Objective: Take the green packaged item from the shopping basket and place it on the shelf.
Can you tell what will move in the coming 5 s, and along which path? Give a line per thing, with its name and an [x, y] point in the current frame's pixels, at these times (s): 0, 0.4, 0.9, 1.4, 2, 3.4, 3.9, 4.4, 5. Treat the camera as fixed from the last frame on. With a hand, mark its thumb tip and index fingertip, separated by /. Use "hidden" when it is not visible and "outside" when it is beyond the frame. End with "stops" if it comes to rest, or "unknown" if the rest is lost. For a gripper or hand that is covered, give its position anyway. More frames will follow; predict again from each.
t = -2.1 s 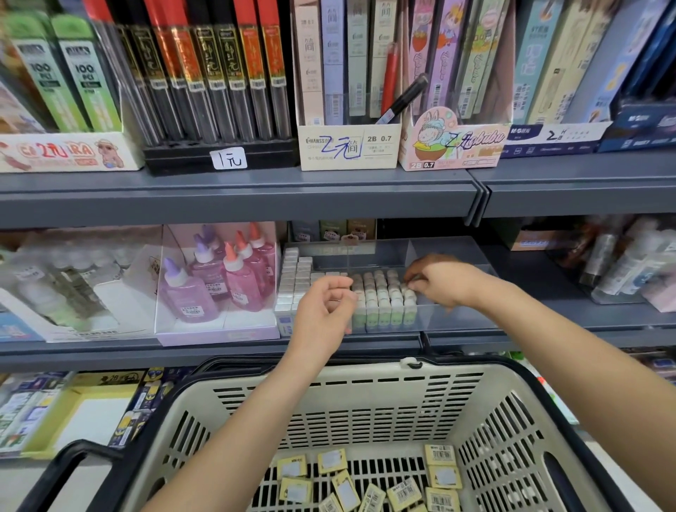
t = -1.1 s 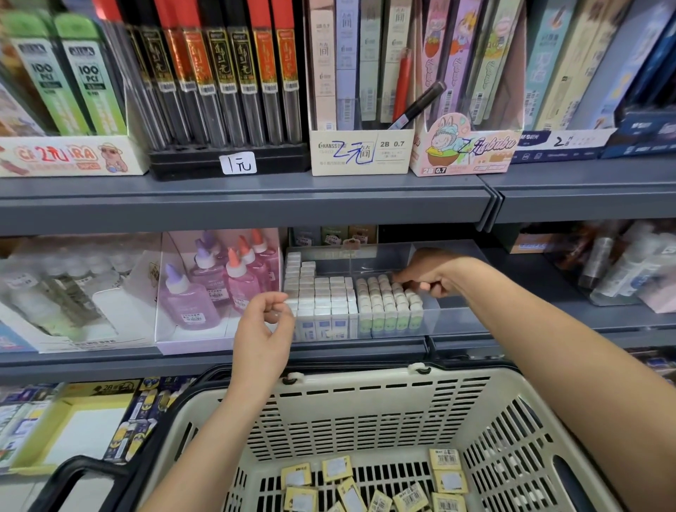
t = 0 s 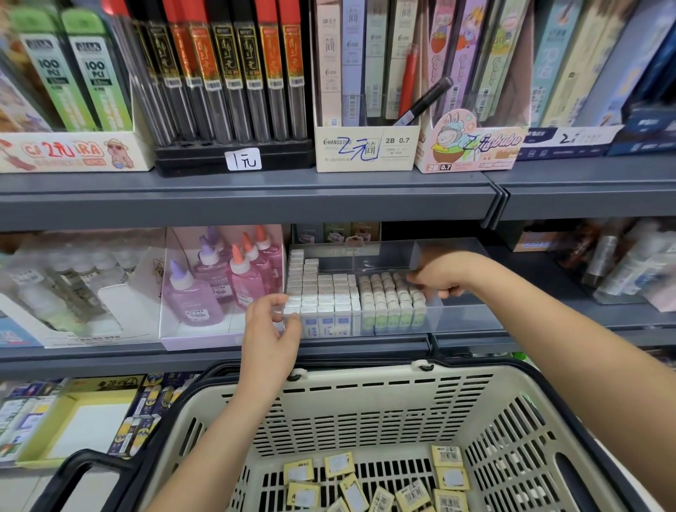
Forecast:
left hand: [293, 313]/[289, 295] [293, 314]/[289, 296] [295, 324]/[288, 303] [407, 468]/[407, 450] outside outside/[367, 496] outside outside outside
right hand: [412, 274]/[424, 290] [419, 289]/[422, 303] [434, 285]/[433, 293] outside outside outside outside outside outside

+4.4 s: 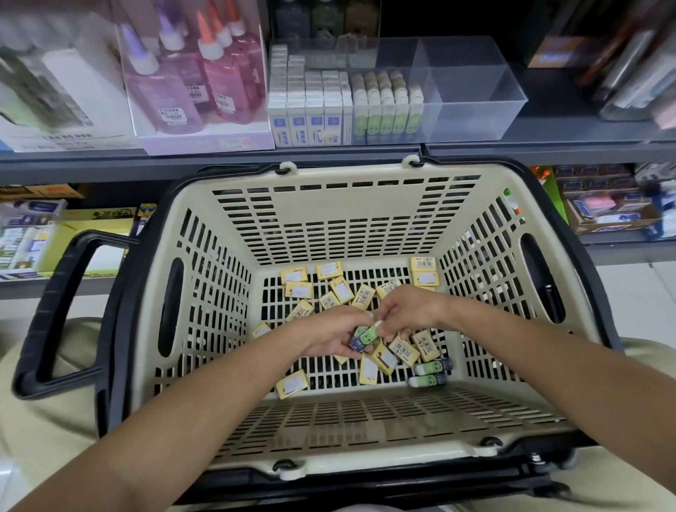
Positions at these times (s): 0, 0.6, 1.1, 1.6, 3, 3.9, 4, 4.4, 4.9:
green glue stick with white cap: [357, 338] [348, 349] [345, 353] [340, 344] [340, 85] [342, 52] [343, 52] [364, 39] [343, 51]
green glue stick with white cap: [368, 336] [362, 350] [356, 351] [350, 342] [358, 90] [358, 56] [360, 56] [381, 45] [360, 49]
green glue stick with white cap: [432, 367] [432, 367] [412, 373] [393, 356] [374, 125] [378, 91] [380, 91] [397, 84] [420, 50]
green glue stick with white cap: [427, 380] [427, 380] [413, 384] [397, 368] [434, 71] [415, 78] [414, 79] hidden hidden
left hand: [379, 329]/[378, 329] [370, 340]/[367, 334] [369, 354]/[365, 338] [373, 340]/[365, 331] [369, 107]/[361, 88] [372, 77]/[361, 72] [374, 73]/[363, 70] [395, 65]/[381, 61] [357, 71]/[364, 77]
right hand: [378, 335]/[377, 328] [448, 362]/[449, 356] [425, 383]/[431, 371] [409, 363]/[411, 360] [437, 56]/[439, 53] [417, 81]/[403, 84] [415, 80]/[401, 86] [396, 65]/[387, 47] [435, 20]/[419, 25]

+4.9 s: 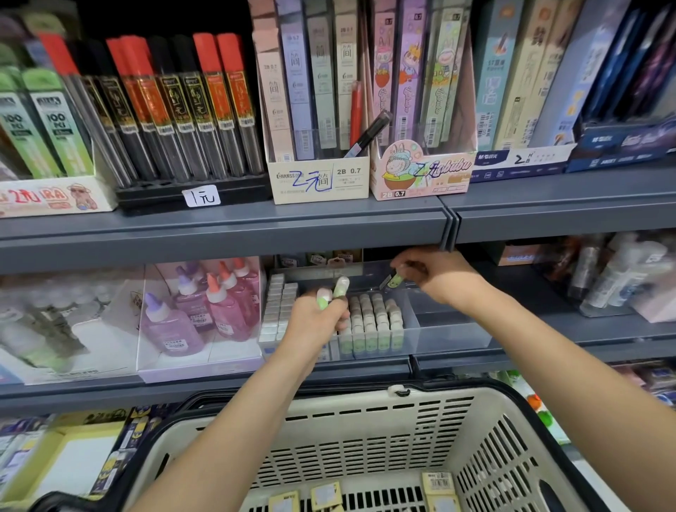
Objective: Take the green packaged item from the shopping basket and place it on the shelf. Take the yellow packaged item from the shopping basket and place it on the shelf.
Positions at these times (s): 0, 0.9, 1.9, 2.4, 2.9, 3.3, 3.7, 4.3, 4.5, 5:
green glue stick with white cap: [323, 300] [327, 305] [360, 310] [370, 312] [403, 304] [410, 302] [407, 314] [409, 323] hidden hidden
green glue stick with white cap: [340, 289] [353, 294] [410, 308] [411, 327] [410, 334] stops
left hand: [339, 303]/[346, 308] [355, 301]/[356, 297] [364, 296]/[363, 294] [371, 307]/[369, 293] [390, 307]/[392, 298] [390, 316]/[391, 299] [394, 321]/[392, 303] [367, 349]/[374, 332] [327, 434]/[336, 422] outside
right hand: [401, 262]/[390, 262] [389, 287]/[380, 290] [400, 299]/[397, 295] [404, 316]/[402, 317] [408, 288]/[404, 286] [408, 290]/[405, 285] [402, 299]/[401, 300] [410, 323]/[404, 310] [378, 430]/[372, 422] outside

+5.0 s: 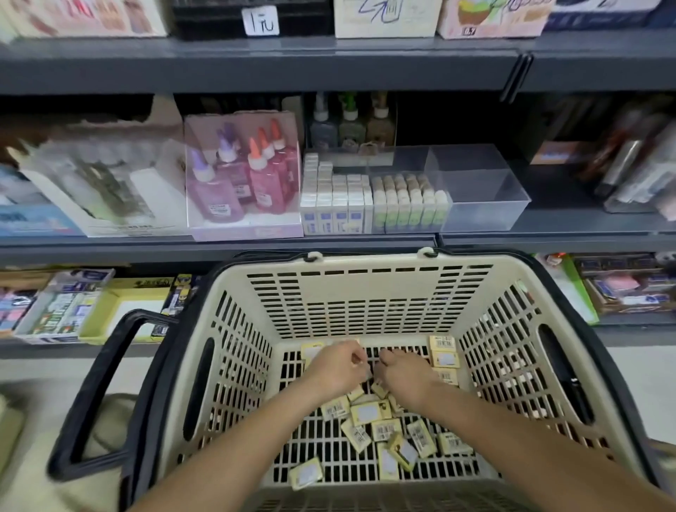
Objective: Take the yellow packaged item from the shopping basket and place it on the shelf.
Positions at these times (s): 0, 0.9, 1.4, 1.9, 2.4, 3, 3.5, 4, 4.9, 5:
yellow packaged eraser: hidden hidden [405, 402] [405, 402] [405, 402] [399, 391] [414, 298] [487, 177] [461, 215] [461, 215]
yellow packaged eraser: hidden hidden [377, 410] [375, 413] [356, 372] [359, 368] [366, 289] [414, 216] [430, 215] [435, 211]
yellow packaged eraser: [367, 413] [363, 414] [357, 352] [346, 363] [341, 372] [340, 362] [346, 280] [393, 208] [409, 209] [413, 207]
yellow packaged eraser: hidden [333, 360] [342, 362] [334, 366] [333, 369] [333, 357] [333, 275] [377, 204] [395, 204] [399, 203]
left hand: [368, 361]/[370, 359] [340, 365]/[346, 354] [362, 357]/[361, 354] [354, 370]/[344, 351] [363, 365]/[362, 361] [361, 365]/[355, 351] [366, 281]/[357, 260] [410, 211]/[396, 193] [428, 209]/[415, 194] [432, 208]/[419, 193]
right hand: [397, 380]/[380, 366] [364, 419]/[359, 395] [363, 354]/[359, 352] [382, 422]/[379, 401] [365, 373]/[358, 362] [401, 397]/[391, 377] [419, 287]/[409, 301] [488, 178]/[489, 171] [451, 185]/[440, 189] [445, 191]/[432, 188]

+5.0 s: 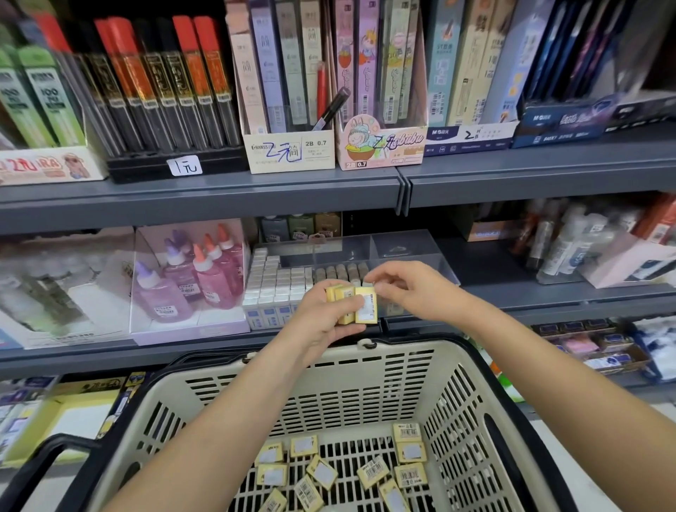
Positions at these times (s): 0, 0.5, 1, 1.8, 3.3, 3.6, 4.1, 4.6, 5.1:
yellow packaged eraser: [365, 305] [382, 296] [377, 288] [396, 289] hidden [393, 285] stops
yellow packaged eraser: [345, 302] [357, 311] [355, 310] [346, 306] hidden [392, 280] stops
yellow packaged eraser: [334, 297] [347, 301] [342, 296] [327, 307] [361, 291] [402, 258] [391, 275] stops
left hand: [364, 300]/[353, 286] [375, 302]/[370, 292] [372, 297]/[363, 288] [347, 294]/[353, 295] [364, 301]/[368, 283] [358, 299]/[359, 289] [339, 351]/[333, 333] [296, 400]/[303, 384] [266, 477]/[272, 441]
right hand: [374, 284]/[363, 281] [396, 283]/[383, 276] [391, 297]/[379, 273] [393, 284]/[389, 286] [372, 273]/[365, 273] [414, 248]/[406, 244] [395, 270]/[388, 271] [376, 315]/[373, 323] [322, 481]/[302, 447]

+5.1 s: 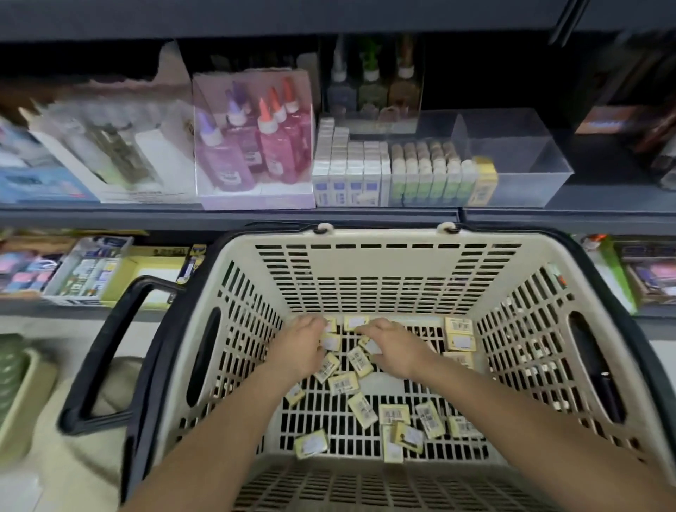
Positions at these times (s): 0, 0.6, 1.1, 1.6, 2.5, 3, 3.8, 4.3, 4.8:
yellow packaged eraser: [328, 342] [326, 337] [324, 335] [334, 336] [404, 217] [410, 172] [410, 179] [435, 176] [454, 174]
yellow packaged eraser: [327, 325] hidden hidden [330, 324] [388, 211] [393, 171] [394, 179] [418, 173] [435, 178]
yellow packaged eraser: [356, 323] [356, 323] [352, 327] [353, 345] [416, 225] [419, 180] [419, 189] [445, 183] [524, 154]
yellow packaged eraser: [370, 344] [368, 330] [359, 328] [357, 352] [467, 210] [489, 145] [477, 157] [481, 153] [484, 149]
left hand: [322, 343]/[327, 316] [330, 336]/[326, 323] [315, 342]/[323, 322] [361, 329]/[361, 330] [424, 229]/[412, 204] [420, 179]/[408, 160] [422, 184]/[411, 169] [451, 177]/[440, 164] [460, 183]/[458, 171]
right hand: [374, 353]/[355, 324] [365, 332]/[354, 310] [369, 331]/[353, 313] [358, 340]/[356, 336] [478, 206]/[484, 199] [493, 139]/[493, 134] [490, 152]/[491, 166] [455, 159]/[440, 156] [528, 148]/[528, 145]

